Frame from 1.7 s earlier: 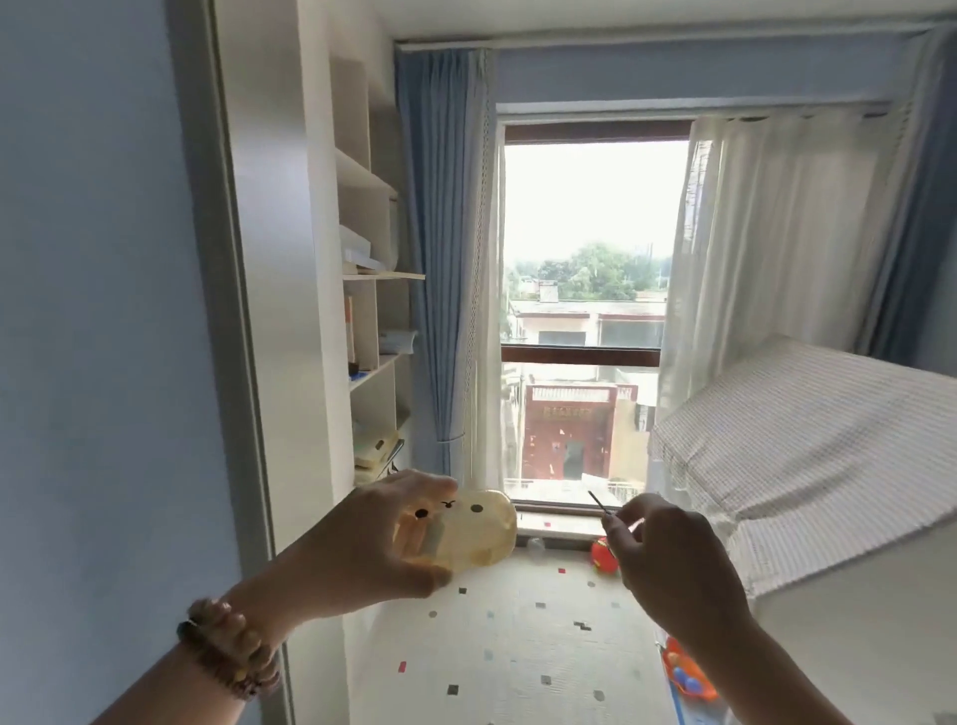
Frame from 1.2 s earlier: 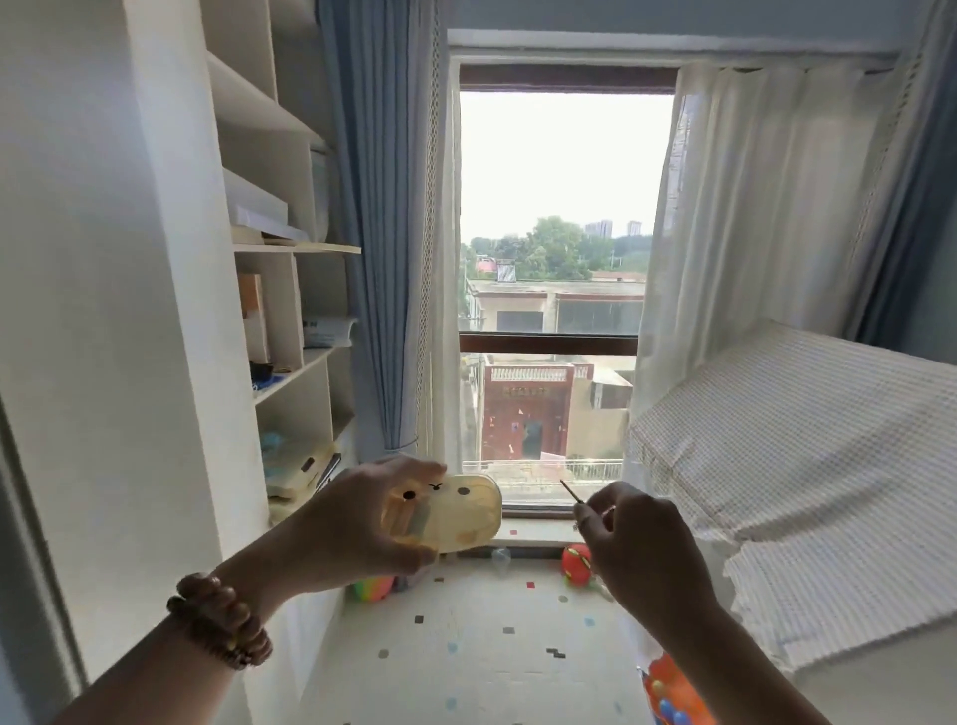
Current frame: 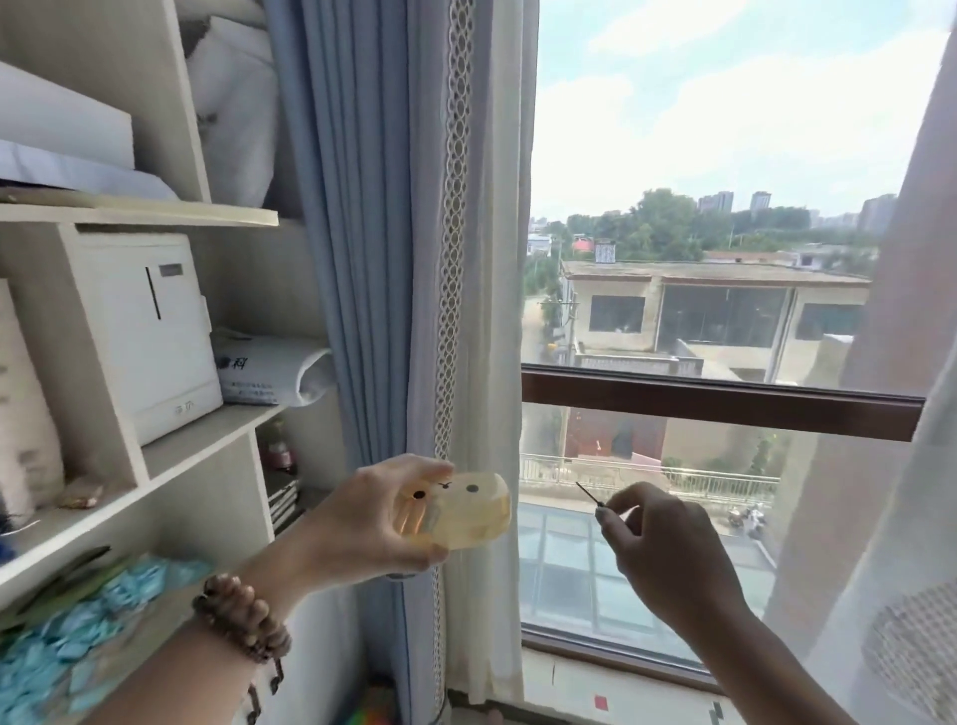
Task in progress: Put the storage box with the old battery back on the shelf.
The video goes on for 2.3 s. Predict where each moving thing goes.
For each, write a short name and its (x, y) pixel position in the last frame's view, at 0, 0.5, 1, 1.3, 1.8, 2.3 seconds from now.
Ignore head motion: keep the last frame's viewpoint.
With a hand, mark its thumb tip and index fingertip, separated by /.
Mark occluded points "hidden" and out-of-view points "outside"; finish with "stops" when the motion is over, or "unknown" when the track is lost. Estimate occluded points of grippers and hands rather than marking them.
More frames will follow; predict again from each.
translucent yellow bear-face storage box: (455, 510) (352, 400) (237, 405) (215, 415) (204, 421) (201, 420)
small black screwdriver: (601, 505) (430, 393) (300, 381) (257, 395) (228, 406) (224, 415)
left hand: (449, 554)/(457, 462) (356, 422)/(347, 375) (251, 423)/(223, 391) (226, 432)/(193, 401) (208, 437)/(178, 397) (201, 437)/(180, 398)
right hand: (598, 511)/(603, 518) (430, 397)/(435, 403) (301, 383)/(307, 388) (260, 396)/(264, 398) (231, 399)/(232, 408) (224, 408)/(231, 417)

